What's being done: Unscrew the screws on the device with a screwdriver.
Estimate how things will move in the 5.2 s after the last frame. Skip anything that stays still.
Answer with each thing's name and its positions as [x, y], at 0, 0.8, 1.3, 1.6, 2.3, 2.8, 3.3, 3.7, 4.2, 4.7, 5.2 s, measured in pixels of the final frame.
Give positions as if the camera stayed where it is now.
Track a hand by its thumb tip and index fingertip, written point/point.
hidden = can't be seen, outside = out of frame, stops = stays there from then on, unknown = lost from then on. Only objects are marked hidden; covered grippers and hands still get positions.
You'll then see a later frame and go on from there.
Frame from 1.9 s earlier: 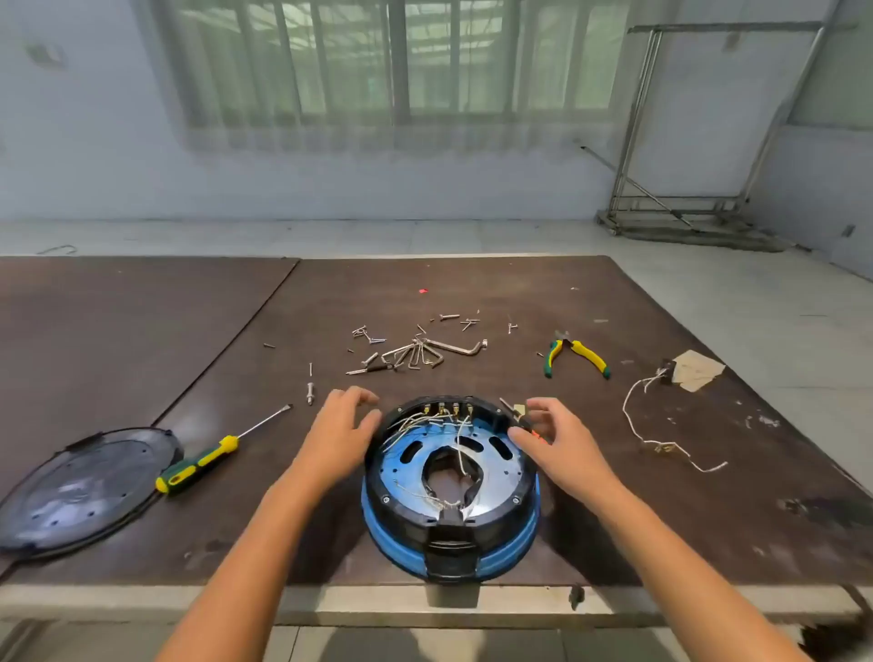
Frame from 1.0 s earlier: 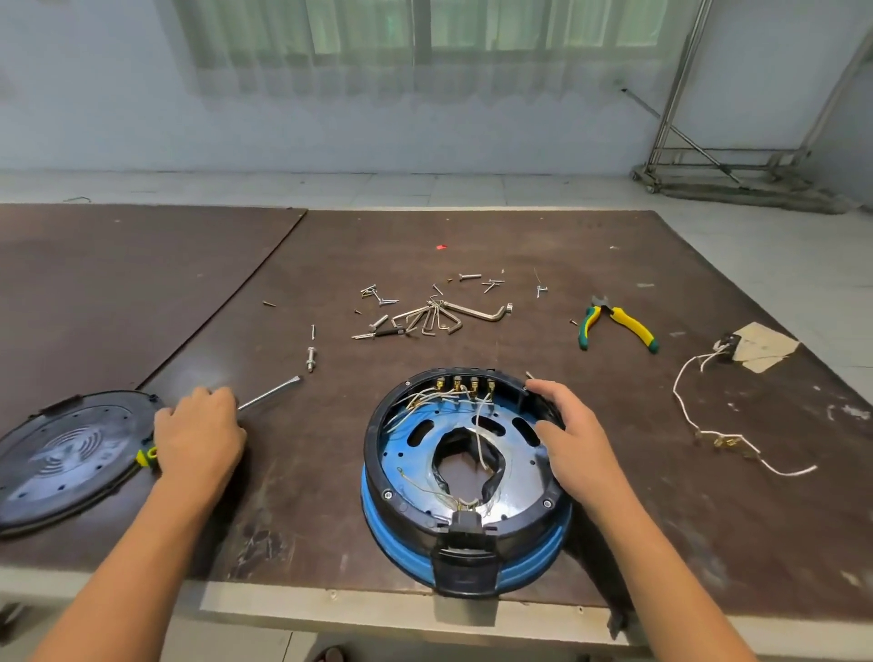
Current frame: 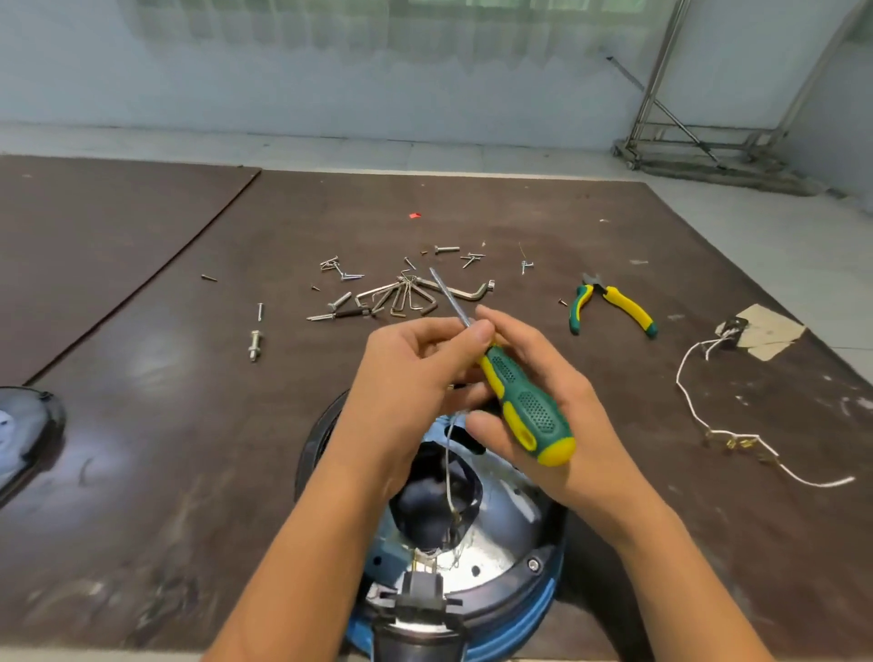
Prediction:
green and yellow screwdriver: [501, 373] [591, 369] [599, 363] [615, 365] [628, 382] [647, 382] [641, 393] [613, 344] [619, 373] [618, 327] [619, 360]
short white wire with brass terminal: [447, 461] [458, 447] [450, 479] [448, 483] hidden hidden hidden hidden hidden hidden hidden
left hand: [486, 332]/[493, 340] [464, 391]/[456, 390] [475, 405]/[464, 384] [473, 403]/[464, 395] [474, 398]/[480, 387] [473, 399]/[479, 388] [471, 398]/[480, 390] [472, 395]/[481, 391] [470, 391]/[479, 386] stops
right hand: [469, 413]/[476, 319] [531, 349]/[526, 340] [544, 343]/[524, 346] [528, 356]/[549, 367] [549, 357]/[535, 369] [560, 362]/[562, 376] [529, 382]/[533, 380] [518, 359]/[512, 371] [520, 369]/[513, 370] [525, 346]/[523, 355] [521, 359]/[516, 365]

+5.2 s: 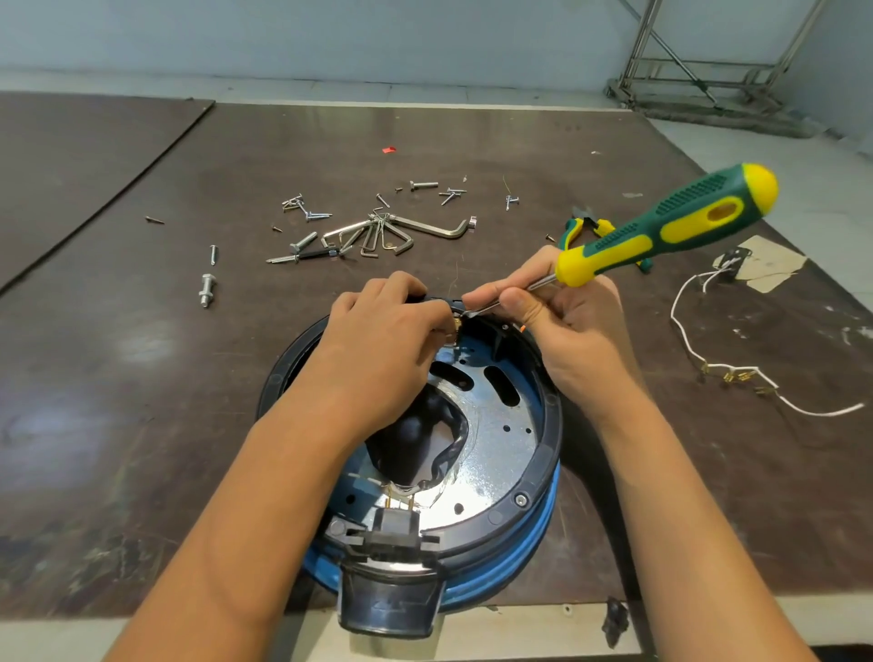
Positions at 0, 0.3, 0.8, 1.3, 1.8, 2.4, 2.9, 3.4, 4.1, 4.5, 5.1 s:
green and yellow screwdriver: [617, 248] [612, 249] [604, 219] [610, 221] [603, 227] [608, 222] [612, 233] [610, 224] [611, 222] [604, 219] [631, 236]
left hand: [439, 325]/[455, 319] [440, 327]/[453, 320] [435, 330]/[453, 321] [434, 328]/[455, 320] [437, 326]/[450, 319] [437, 326]/[448, 317] [439, 324]/[446, 318] [440, 326]/[447, 322] [439, 327]/[447, 323] [438, 331]/[448, 332] [341, 189]/[367, 191]
right hand: [500, 283]/[492, 287] [496, 278]/[491, 284] [500, 272]/[497, 282] [507, 271]/[500, 279] [495, 276]/[497, 286] [507, 270]/[501, 279] [504, 280]/[503, 290] [499, 276]/[504, 283] [500, 278]/[504, 284] [502, 275]/[506, 283] [491, 254]/[496, 262]

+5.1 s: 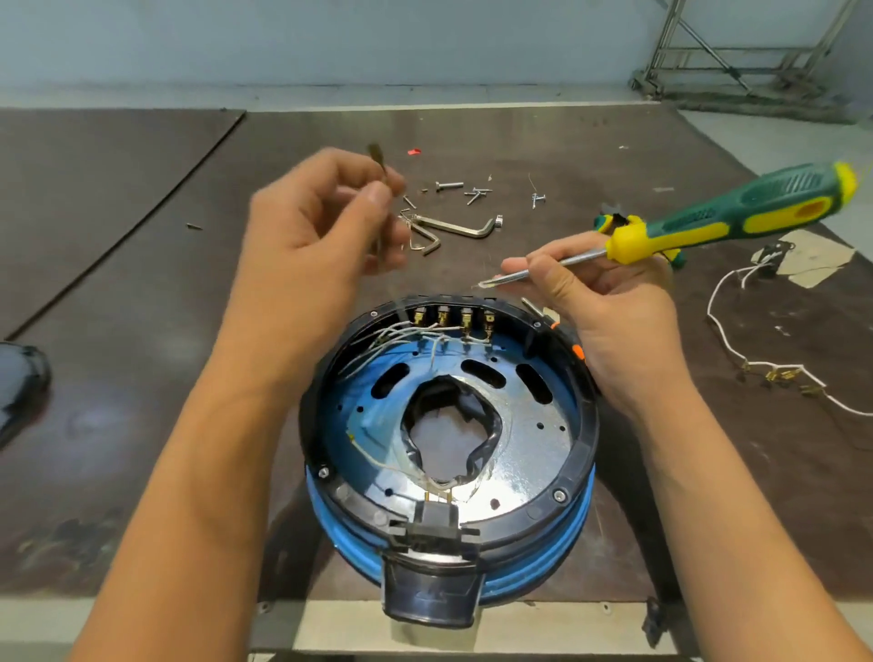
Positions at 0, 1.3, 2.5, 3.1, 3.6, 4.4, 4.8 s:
green and yellow screwdriver: [671, 232] [633, 252] [599, 227] [609, 203] [590, 211] [609, 224] [612, 218]
round blue and black device: [449, 444] [466, 491] [468, 488] stops
short white wire with brass terminal: [387, 259] [331, 349] stops
short white wire with brass terminal: [409, 337] [473, 355] stops
left hand: [381, 192]/[406, 193] [466, 352]/[471, 353] [478, 353]/[475, 355] stops
right hand: [526, 253]/[531, 260] [504, 306]/[509, 309] [483, 301]/[504, 313] [502, 278]/[519, 298] [487, 291]/[505, 306] [510, 286]/[522, 298] [509, 283]/[523, 300]

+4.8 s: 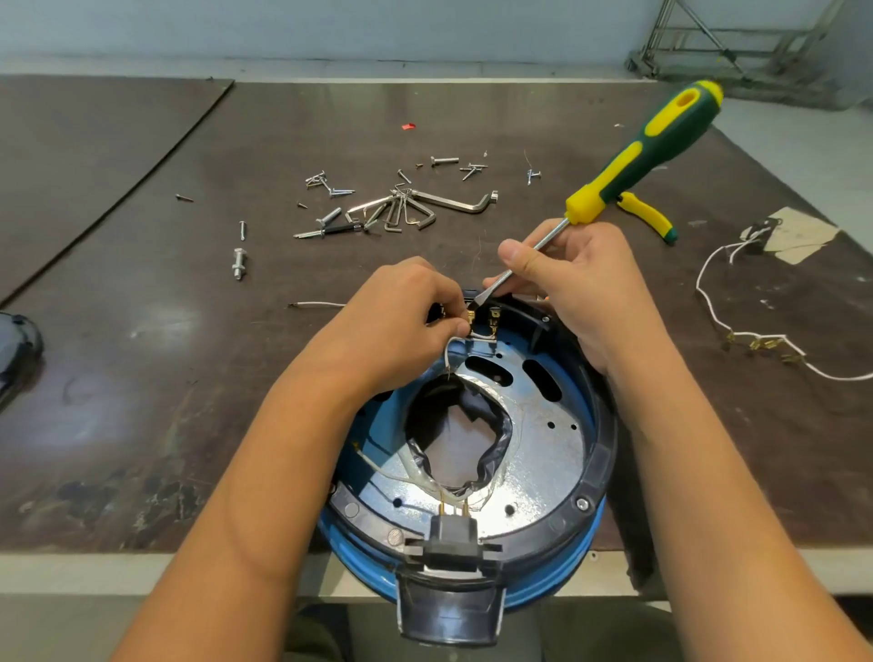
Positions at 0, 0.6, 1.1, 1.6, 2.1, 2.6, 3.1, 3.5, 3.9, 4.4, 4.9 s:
green and yellow screwdriver: [607, 184] [603, 200] [603, 199] [638, 156] [584, 187] [576, 202] [580, 184] [567, 193] [591, 190] [557, 238] [574, 216]
short white wire with brass terminal: [469, 322] [469, 324] [470, 325] [358, 208] [371, 245] hidden hidden hidden hidden hidden hidden
left hand: [470, 321]/[469, 325] [468, 322]/[467, 329] [469, 322]/[470, 332] [363, 195]/[370, 196] [363, 249]/[383, 236] [457, 328]/[440, 326] [453, 325]/[440, 324] [452, 327]/[440, 324] stops
right hand: [505, 251]/[518, 267] [504, 258]/[521, 269] [505, 257]/[525, 270] [505, 230]/[510, 235] [479, 256]/[474, 268] [469, 267]/[471, 273] [479, 245]/[483, 266] [478, 258]/[487, 278] [483, 258]/[481, 268] [461, 286]/[455, 293] [469, 276]/[465, 286]

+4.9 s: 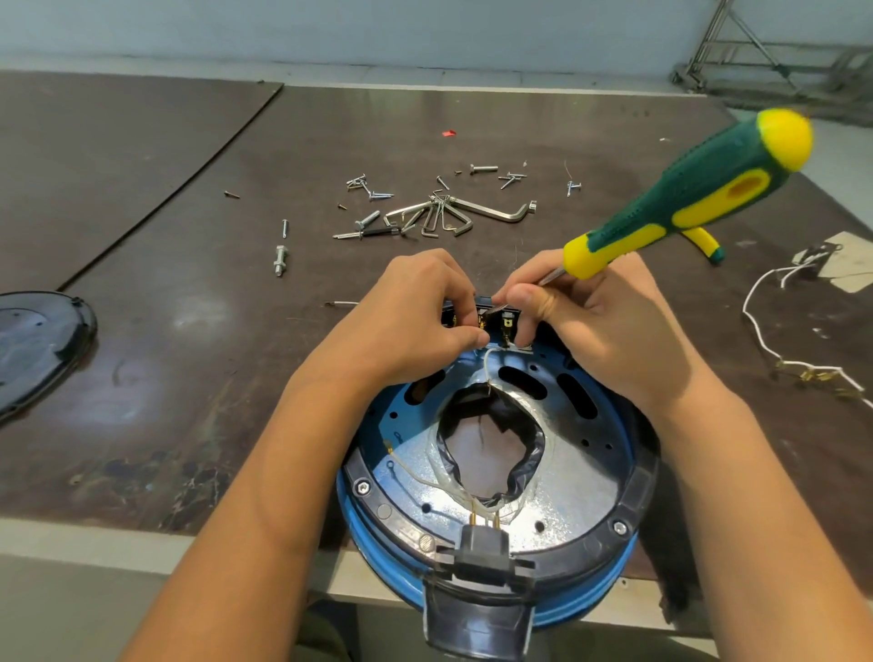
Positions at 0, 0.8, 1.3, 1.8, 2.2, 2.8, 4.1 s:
green and yellow screwdriver: [625, 232] [633, 196] [631, 198] [636, 197] [638, 203] [650, 218] [647, 209]
left hand: [487, 336]/[471, 337] [486, 336]/[473, 337] [487, 335]/[474, 337] [492, 337]/[474, 337] [491, 338]/[476, 337] [489, 338]/[473, 339] [468, 251]/[459, 261]
right hand: [510, 287]/[506, 296] [521, 264]/[520, 282] [522, 253]/[519, 276] [528, 262]/[527, 279] [522, 276]/[519, 290] stops

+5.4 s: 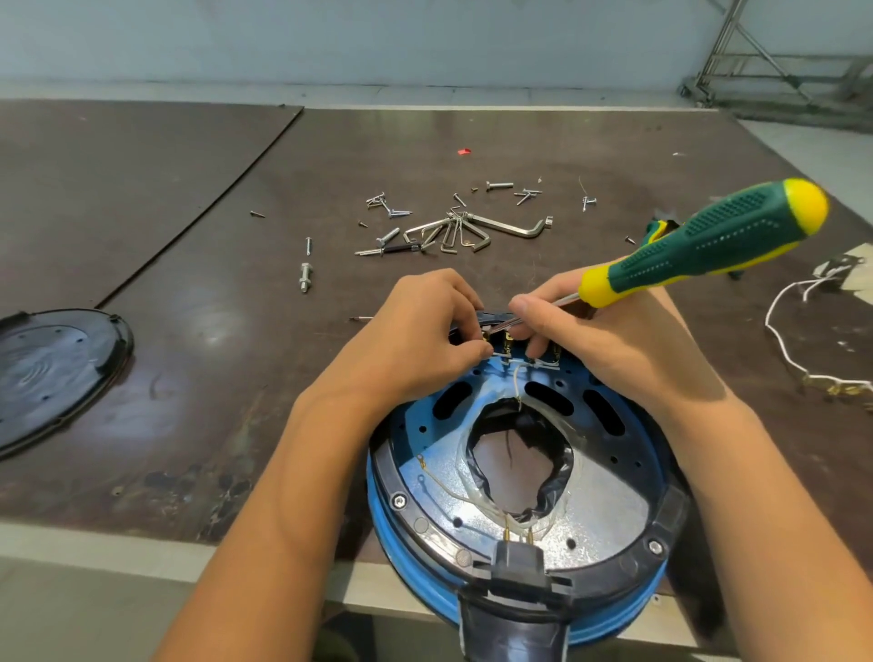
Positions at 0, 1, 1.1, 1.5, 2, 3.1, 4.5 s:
green and yellow screwdriver: [644, 268] [628, 221] [620, 241] [617, 224] [628, 207] [630, 213] [644, 213]
round blue and black device: [524, 471] [524, 472] [522, 471] [522, 472] [528, 480] [531, 492] [532, 493]
left hand: [491, 345]/[476, 351] [491, 348]/[479, 356] [492, 348]/[478, 355] [492, 346]/[478, 355] [500, 354]/[487, 364] [505, 361]/[490, 369] [505, 360]/[490, 368]
right hand: [515, 299]/[519, 319] [513, 277]/[516, 301] [510, 289]/[507, 302] [505, 283]/[515, 313] [520, 281]/[520, 306] [532, 273]/[538, 310] [538, 277]/[533, 309]

